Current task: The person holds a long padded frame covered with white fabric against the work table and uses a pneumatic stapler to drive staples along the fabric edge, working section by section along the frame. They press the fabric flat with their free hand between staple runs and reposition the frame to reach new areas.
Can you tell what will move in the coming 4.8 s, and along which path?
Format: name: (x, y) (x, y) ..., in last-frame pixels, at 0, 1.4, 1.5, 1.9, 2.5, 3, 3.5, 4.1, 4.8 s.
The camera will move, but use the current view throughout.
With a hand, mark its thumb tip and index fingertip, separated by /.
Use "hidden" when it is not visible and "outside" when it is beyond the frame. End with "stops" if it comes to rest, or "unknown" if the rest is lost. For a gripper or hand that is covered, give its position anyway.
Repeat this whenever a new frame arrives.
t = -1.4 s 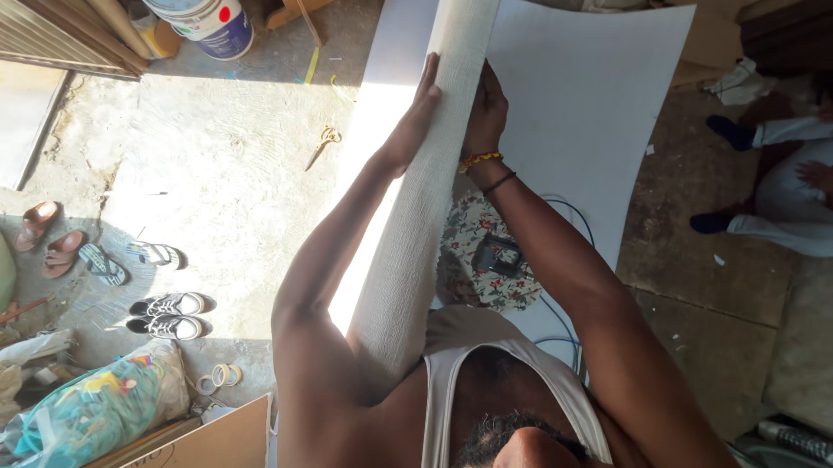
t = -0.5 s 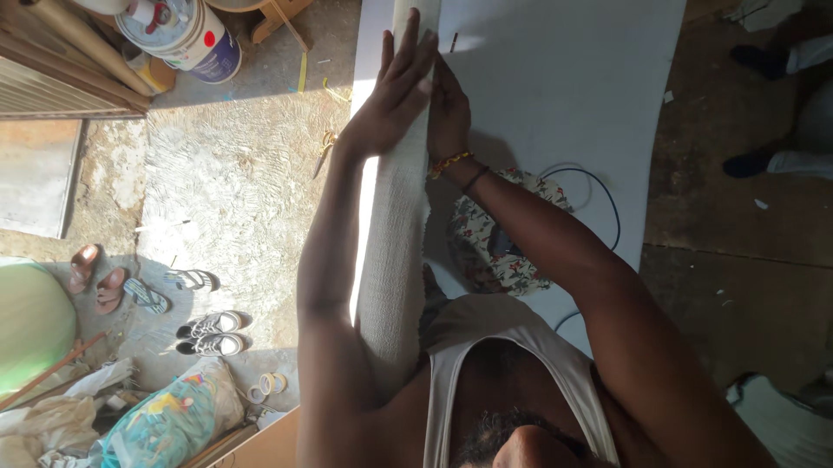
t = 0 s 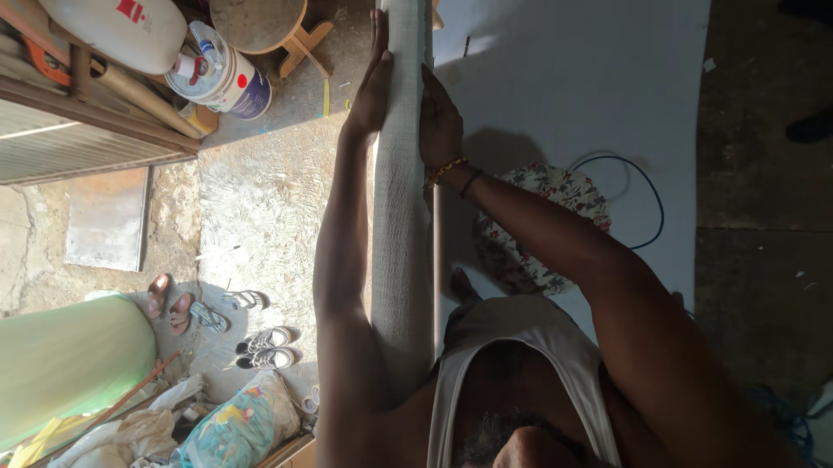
plywood panel covered with white fabric: (404, 202) (400, 199) (397, 199) (400, 207) (424, 127) (399, 208) (435, 182) (434, 202) (427, 213)
grey and red pneumatic stapler: (548, 236) (548, 236) (548, 236) (548, 236) (548, 236) (548, 236) (548, 235) (485, 157) (424, 105)
blue air hose: (655, 202) (655, 202) (655, 202) (655, 202) (655, 202) (655, 202) (627, 220) (670, 162) (686, 74)
left hand: (393, 43)/outside (352, 22)/outside (369, 27)/outside (392, 63)/(381, 9) (381, 106)/(374, 54) (335, 144)/(327, 105) (374, 121)/(354, 71) (384, 120)/(376, 78) (380, 121)/(373, 78)
right hand: (431, 93)/(425, 66) (418, 93)/(414, 66) (418, 96)/(414, 67) (414, 100)/(411, 71) (363, 113)/(369, 80) (482, 196)/(479, 184) (537, 218)/(543, 219) (507, 162)/(509, 148) (455, 116)/(460, 92)

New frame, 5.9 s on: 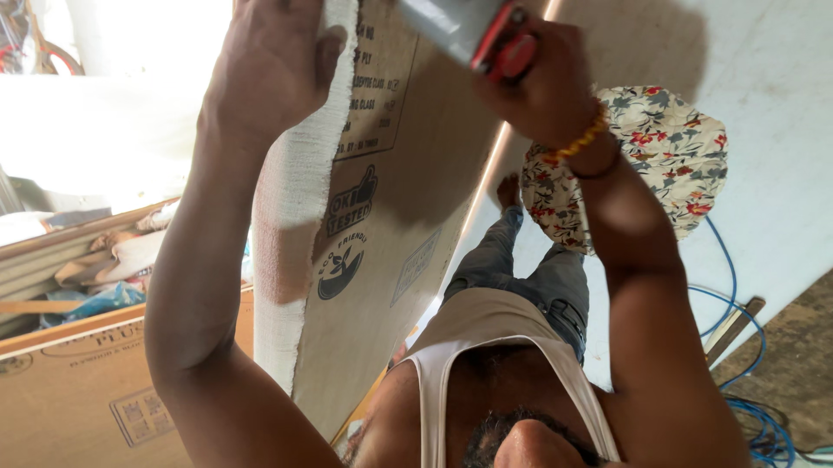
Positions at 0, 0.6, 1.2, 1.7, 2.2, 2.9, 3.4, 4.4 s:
plywood panel covered with white fabric: (371, 202) (391, 166) (382, 203) (365, 222) (378, 204) (365, 225) (370, 202) (355, 215)
grey and red pneumatic stapler: (469, 32) (622, 180) (625, 190) (588, 192) stops
blue air hose: (729, 273) (705, 218) (707, 229) (592, 273) stops
left hand: (325, 41)/outside (344, 37)/outside (325, 59)/(314, 31) unknown
right hand: (491, 78)/(501, 50) (598, 192)/(602, 178) (553, 191)/(554, 183) (387, 51)/(393, 30) (407, 36)/(404, 1) (413, 40)/outside (423, 45)/outside (405, 66)/(404, 14)

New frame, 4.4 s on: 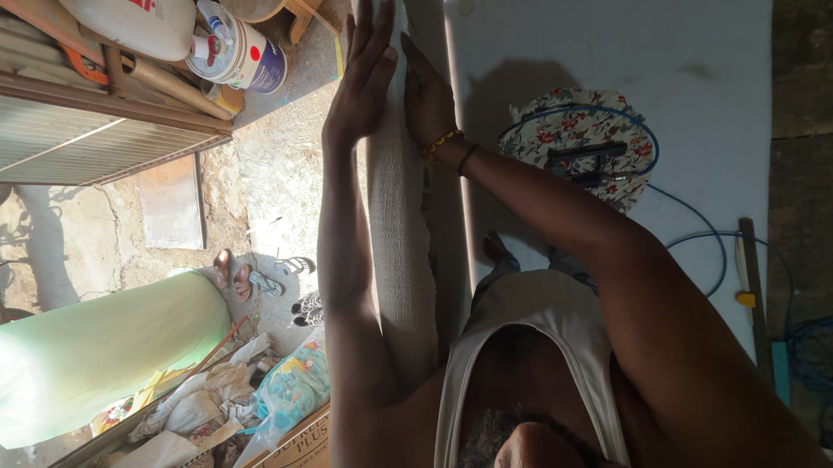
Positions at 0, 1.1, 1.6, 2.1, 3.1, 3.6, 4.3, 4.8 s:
plywood panel covered with white fabric: (410, 208) (413, 190) (429, 164) (422, 189) (408, 208) (403, 196) (428, 189) (429, 182)
blue air hose: (670, 195) (670, 195) (670, 195) (670, 195) (670, 195) (670, 195) (670, 195) (682, 136)
left hand: (388, 50)/outside (392, 78)/(393, 26) unknown
right hand: (414, 71)/(406, 33) (404, 54)/(400, 17) (421, 47)/(414, 17) (422, 43)/(415, 17) (410, 61)/(403, 28) (391, 78)/(387, 42) (462, 135)/(457, 115) (577, 161)/(576, 147)

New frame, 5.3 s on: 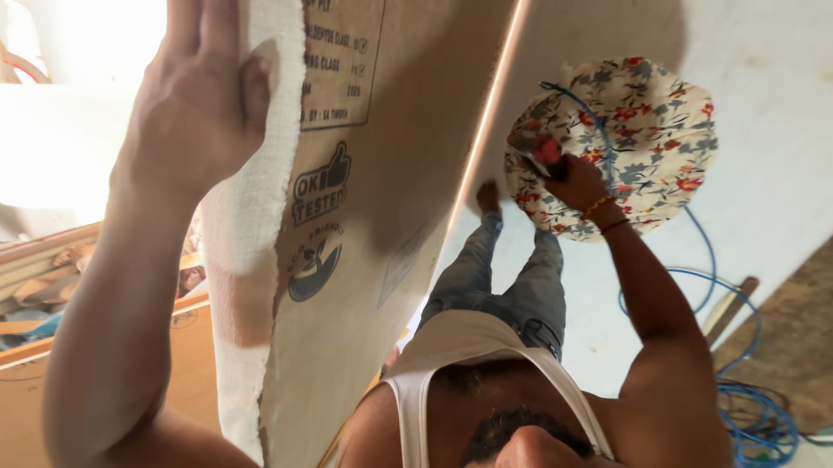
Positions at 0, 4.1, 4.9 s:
plywood panel covered with white fabric: (338, 202) (343, 240) (336, 237)
grey and red pneumatic stapler: (544, 156) (469, 277) (469, 277)
blue air hose: (696, 234) (545, 325) (545, 325)
left hand: (254, 67)/outside (257, 69)/outside (311, 145)/(287, 80)
right hand: (537, 176)/(547, 158) (354, 77)/(349, 44) (361, 80)/(358, 31)

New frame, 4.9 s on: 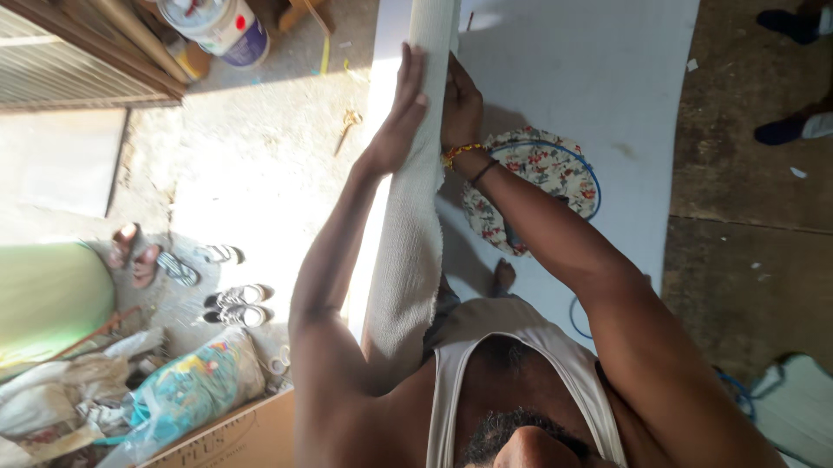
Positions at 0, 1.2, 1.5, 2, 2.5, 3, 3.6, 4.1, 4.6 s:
plywood panel covered with white fabric: (413, 202) (419, 192) (413, 209) (411, 201) (415, 188) (410, 187) (414, 206) (408, 195) (433, 190)
left hand: (430, 93)/(425, 47) (416, 75)/(406, 21) (440, 115)/(451, 69) (437, 95)/(446, 35) (383, 47)/(388, 14) (390, 72)/(394, 35) (434, 132)/(418, 74) (388, 58)/(407, 32) (400, 119)/(407, 93)
right hand: (446, 68)/(445, 41) (442, 76)/(443, 48) (427, 87)/(436, 57) (439, 76)/(445, 44) (444, 75)/(442, 46) (441, 79)/(439, 52) (437, 84)/(438, 56) (437, 80)/(438, 52) (450, 67)/(443, 49)

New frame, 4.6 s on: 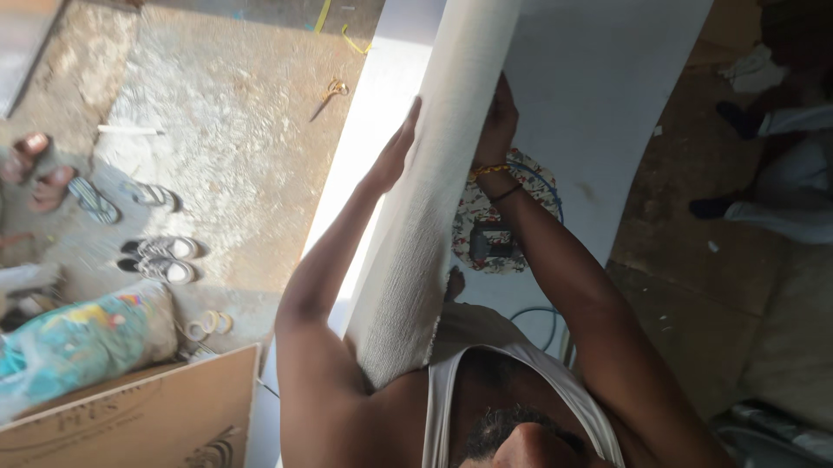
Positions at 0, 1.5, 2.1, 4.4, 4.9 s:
plywood panel covered with white fabric: (429, 195) (417, 217) (431, 191) hidden (426, 214)
grey and red pneumatic stapler: (492, 242) (492, 242) (510, 232) (462, 144) (505, 235)
blue air hose: (560, 208) (560, 208) (581, 237) (671, 192) (585, 221)
left hand: (417, 116)/(426, 89) (414, 108)/(442, 56) (380, 118)/(389, 63) unknown
right hand: (482, 79)/(479, 57) (420, 140)/(430, 112) (501, 233)/(501, 219) (467, 168)/(478, 135) (500, 248)/(497, 243)

